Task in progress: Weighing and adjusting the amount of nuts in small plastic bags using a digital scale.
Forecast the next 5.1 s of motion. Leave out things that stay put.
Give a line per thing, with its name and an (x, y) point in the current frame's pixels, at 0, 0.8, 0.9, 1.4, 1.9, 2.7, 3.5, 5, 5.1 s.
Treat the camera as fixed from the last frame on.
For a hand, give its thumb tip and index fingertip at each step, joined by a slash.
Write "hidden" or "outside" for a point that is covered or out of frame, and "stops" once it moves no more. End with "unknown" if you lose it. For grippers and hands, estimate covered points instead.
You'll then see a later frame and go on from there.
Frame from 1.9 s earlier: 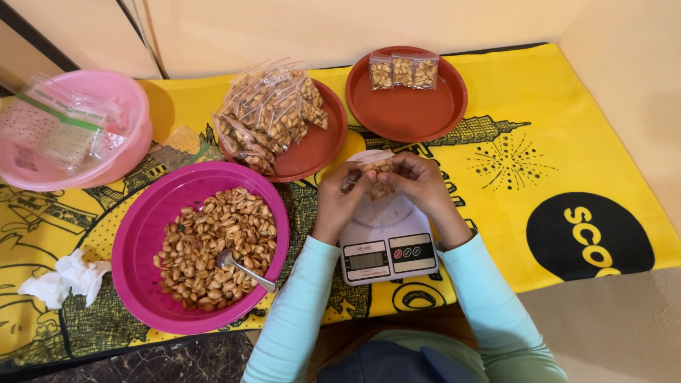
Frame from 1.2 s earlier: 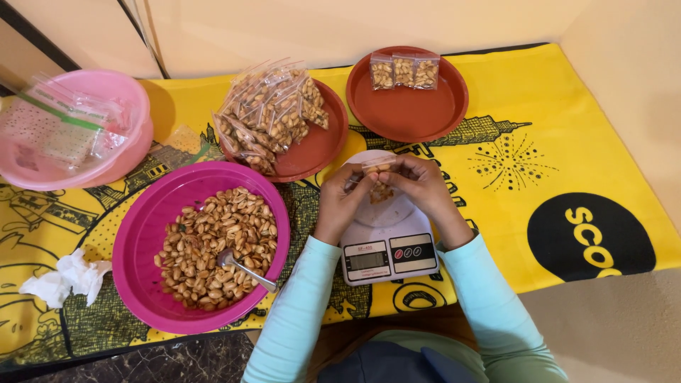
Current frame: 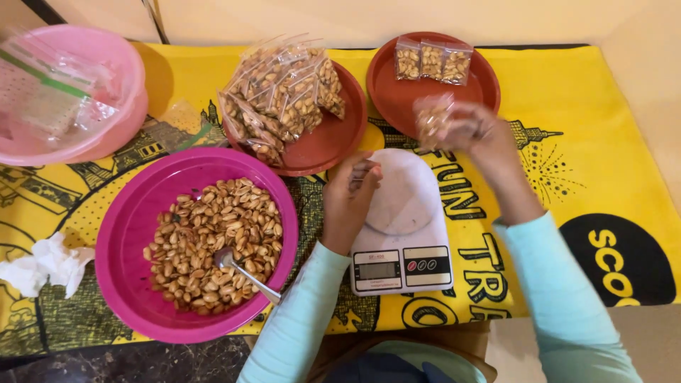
small clear zip bag of nuts: (432, 121) (425, 61) (423, 61) (415, 62) (407, 60) (357, 95) (394, 191) (394, 184) (395, 184)
left hand: (377, 169)/(370, 152) (383, 175)/(384, 167) (382, 176)/(384, 168) (381, 172)/(384, 166) (380, 171)/(385, 164) (364, 172)/(369, 166) (348, 167)/(352, 156) (354, 174)/(354, 167) (358, 177)/(358, 167)
right hand: (443, 137)/(449, 102) (415, 63)/(420, 49) (414, 65)/(417, 50) (417, 66)/(411, 52) (408, 66)/(400, 67) (359, 115)/(355, 84) (418, 175)/(400, 174) (378, 222)/(379, 212) (382, 215)/(380, 208)

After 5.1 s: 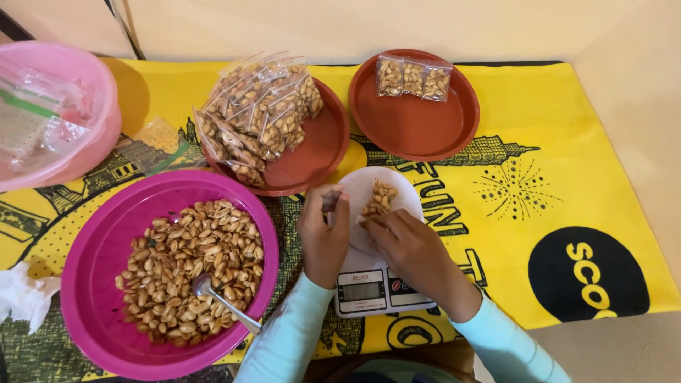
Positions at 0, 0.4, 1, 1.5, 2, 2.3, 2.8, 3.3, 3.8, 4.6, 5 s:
small clear zip bag of nuts: (378, 202) (380, 190) (365, 177) (355, 175) (361, 179) (363, 178) (356, 182) (355, 175) (382, 187) (391, 196) (397, 197)
left hand: (340, 194)/(341, 185) (367, 200)/(362, 198) (351, 191)/(355, 193) (354, 196)/(359, 203) (358, 202)/(358, 205) (357, 204)/(359, 207) (357, 206)/(359, 210) (354, 202)/(346, 179) (382, 197)/(379, 175) (391, 203)/(383, 172) (397, 212)/(391, 179)
right hand: (365, 234)/(363, 227) (384, 207)/(393, 199) (365, 197)/(378, 190) (365, 195)/(370, 194) (365, 207)/(368, 199) (367, 203)/(369, 201) (371, 203)/(375, 197) (384, 198)/(385, 187) (392, 198)/(392, 196) (398, 202)/(399, 195) (399, 201)/(411, 197)

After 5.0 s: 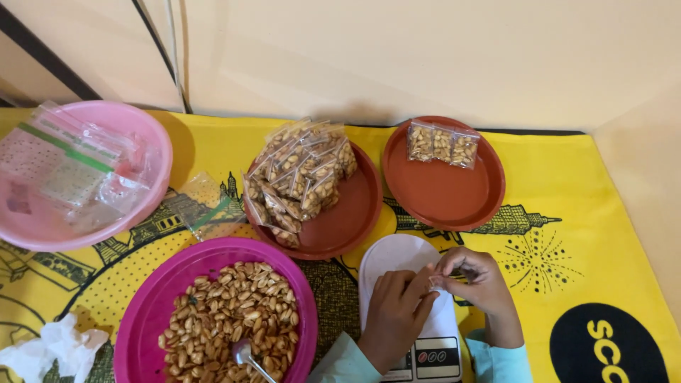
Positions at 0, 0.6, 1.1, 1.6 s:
small clear zip bag of nuts: (434, 278) (425, 282) (420, 288) (421, 295)
left hand: (435, 294)/(432, 264) (426, 292)/(425, 267) (426, 299)/(416, 265) (428, 305)/(418, 269)
right hand: (435, 278)/(447, 277) (428, 283)/(427, 279) (431, 303)/(429, 292) (429, 292)/(433, 301)

